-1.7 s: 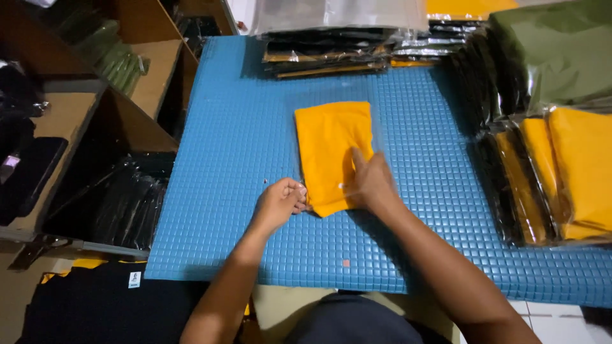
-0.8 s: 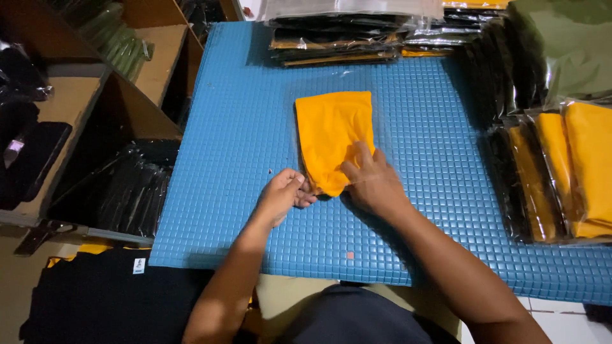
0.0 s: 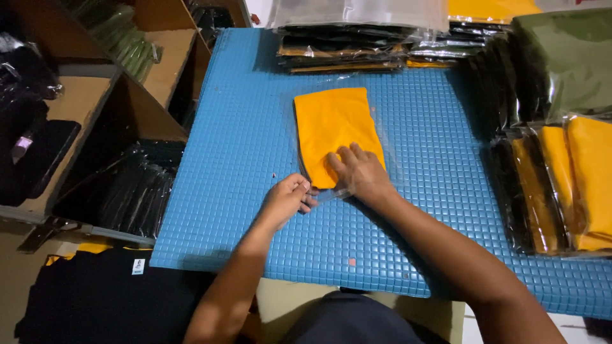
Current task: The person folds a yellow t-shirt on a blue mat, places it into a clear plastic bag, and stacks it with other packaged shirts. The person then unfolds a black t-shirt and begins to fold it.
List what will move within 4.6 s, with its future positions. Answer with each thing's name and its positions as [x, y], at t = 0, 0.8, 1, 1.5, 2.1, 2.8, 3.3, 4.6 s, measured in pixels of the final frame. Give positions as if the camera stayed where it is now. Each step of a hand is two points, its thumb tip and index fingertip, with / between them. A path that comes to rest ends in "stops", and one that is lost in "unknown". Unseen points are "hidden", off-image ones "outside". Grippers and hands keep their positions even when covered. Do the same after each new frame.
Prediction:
folded yellow t-shirt: [338, 137] [336, 136] [337, 133] [344, 151] [340, 156] [338, 155] [337, 151] [337, 139]
clear plastic bag: [340, 139] [338, 137] [339, 134] [344, 151] [341, 155] [338, 154] [337, 151] [338, 144]
left hand: [307, 182]/[312, 187] [305, 180]/[311, 188] [306, 176]/[312, 185] [305, 184]/[310, 196] [330, 217]/[317, 176] [319, 209]/[325, 183] [319, 209]/[321, 180] [319, 210]/[326, 185]
right hand: [338, 177]/[329, 153] [342, 177]/[333, 154] [334, 186]/[324, 144] [341, 201]/[334, 174] [324, 187]/[320, 157] [310, 145]/[315, 122] [314, 170]/[314, 142] [336, 184]/[317, 168]

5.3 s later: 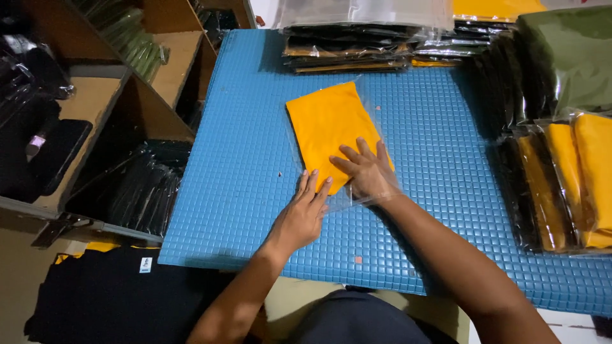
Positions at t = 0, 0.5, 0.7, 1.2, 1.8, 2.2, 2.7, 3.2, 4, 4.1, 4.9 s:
folded yellow t-shirt: [337, 137] [338, 136] [341, 138] [341, 139] [346, 140] [345, 138] [342, 141] [349, 154] [362, 170] stops
clear plastic bag: [339, 142] [340, 142] [343, 143] [342, 145] [347, 148] [348, 146] [344, 148] [351, 162] [364, 178] stops
left hand: [324, 206]/[330, 180] [323, 203]/[326, 176] [325, 206]/[328, 178] [327, 214]/[325, 181] [319, 196]/[324, 187] [312, 188]/[314, 184] [318, 189]/[316, 171] [309, 191]/[320, 178] [317, 198]/[317, 187] [318, 193]/[316, 186] [354, 160]/[330, 126]
right hand: [350, 176]/[329, 159] [343, 183]/[340, 158] [346, 187]/[343, 158] [332, 188]/[336, 170] [334, 192]/[327, 172] [333, 191]/[322, 164] [336, 187]/[321, 160] [345, 207]/[323, 177] [367, 281]/[355, 247] [401, 312]/[373, 288] [370, 161]/[383, 120]

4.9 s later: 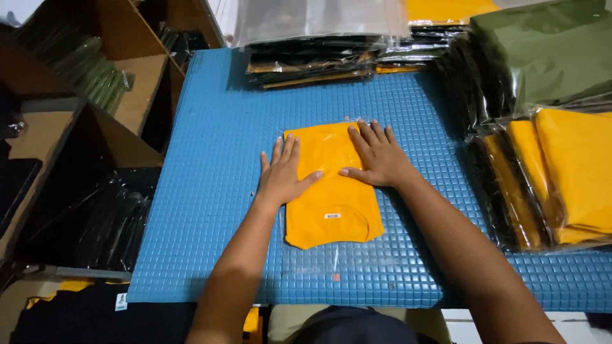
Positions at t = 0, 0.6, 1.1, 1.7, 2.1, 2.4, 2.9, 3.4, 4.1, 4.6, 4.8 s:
folded yellow t-shirt: [331, 183] [330, 183] [330, 181] [330, 183] [329, 182] [330, 182] [330, 182] [330, 181] [329, 181] [330, 176] [317, 159]
clear plastic bag: [333, 191] [332, 191] [331, 189] [332, 191] [331, 191] [331, 190] [332, 190] [332, 189] [331, 189] [332, 183] [320, 167]
left hand: [322, 173]/[297, 141] [328, 175]/[318, 147] [325, 158]/[319, 133] [306, 154]/[283, 133] [287, 148]/[269, 133] [312, 156]/[295, 132] [313, 166]/[291, 141] [317, 206]/[289, 176] [295, 175]/[299, 167] [268, 171]/[295, 156] [270, 162]/[275, 152]
right hand: [339, 173]/[349, 129] [329, 183]/[329, 147] [327, 168]/[332, 131] [342, 156]/[362, 123] [347, 150]/[368, 120] [340, 157]/[352, 121] [339, 172]/[349, 132] [343, 225]/[351, 166] [329, 189]/[344, 161] [316, 154]/[312, 148] [328, 136]/[320, 120]

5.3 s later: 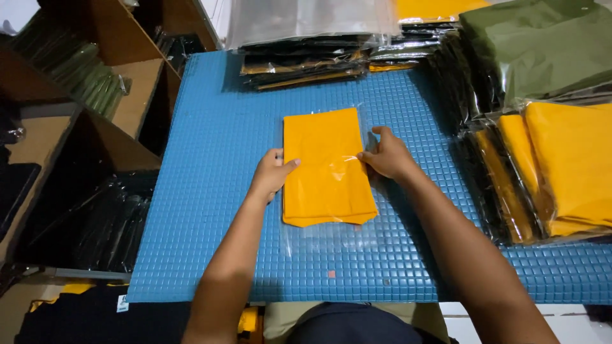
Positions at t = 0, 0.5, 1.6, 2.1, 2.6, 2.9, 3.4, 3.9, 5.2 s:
folded yellow t-shirt: [326, 166] [327, 165] [331, 166] [329, 146] [330, 145] [327, 147] [328, 146] [325, 142] [325, 142]
clear plastic bag: [328, 175] [329, 172] [333, 174] [331, 153] [332, 153] [329, 153] [330, 153] [327, 149] [327, 149]
left hand: [303, 160]/[290, 153] [321, 176]/[304, 145] [307, 178]/[287, 154] [328, 185]/[313, 155] [323, 198]/[321, 196] [313, 193]/[314, 187] [314, 198]/[321, 173] [316, 199]/[322, 173] [311, 196]/[324, 205]
right hand: [358, 156]/[374, 131] [328, 173]/[333, 140] [363, 164]/[374, 132] [356, 166]/[366, 134] [325, 236]/[323, 230] [323, 210]/[312, 182] [330, 192]/[317, 174] [331, 182]/[319, 168] [343, 191]/[347, 185]

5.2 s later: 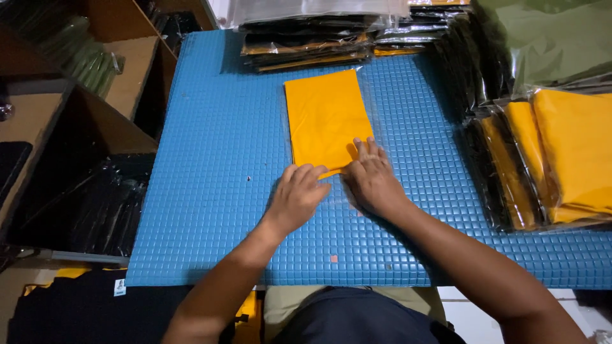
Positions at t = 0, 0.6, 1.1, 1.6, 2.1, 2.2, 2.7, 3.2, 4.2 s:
folded yellow t-shirt: [329, 124] [330, 124] [330, 125] [331, 126] [334, 150] stops
clear plastic bag: [331, 132] [332, 132] [332, 132] [334, 135] [336, 159] stops
left hand: [314, 180]/[327, 189] [322, 186]/[320, 180] [310, 185]/[317, 185] [326, 136]/[322, 113] [334, 170]/[323, 140] [330, 148]/[324, 133] [326, 123]/[308, 99] [327, 144]/[314, 119] [297, 244]/[306, 215]
right hand: [345, 176]/[350, 170] [338, 179]/[346, 169] [345, 194]/[343, 182] [341, 140]/[339, 113] [335, 180]/[342, 145] [340, 155]/[344, 139] [345, 137]/[360, 99] [339, 145]/[349, 109] [402, 228]/[374, 207]

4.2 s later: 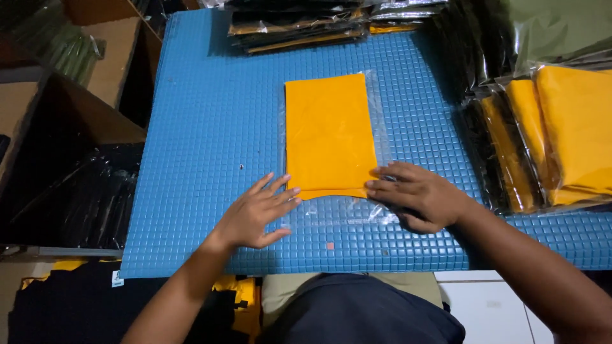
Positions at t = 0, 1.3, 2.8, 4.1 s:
folded yellow t-shirt: [330, 137] [331, 137] [328, 142] [330, 169]
clear plastic bag: [334, 145] [334, 145] [331, 142] [338, 166]
left hand: [292, 233]/[301, 203] [296, 234]/[290, 214] [300, 210]/[299, 211] [258, 126]/[254, 126]
right hand: [399, 214]/[370, 193] [394, 211]/[393, 213] [345, 222]/[340, 189] [400, 143]/[407, 132]

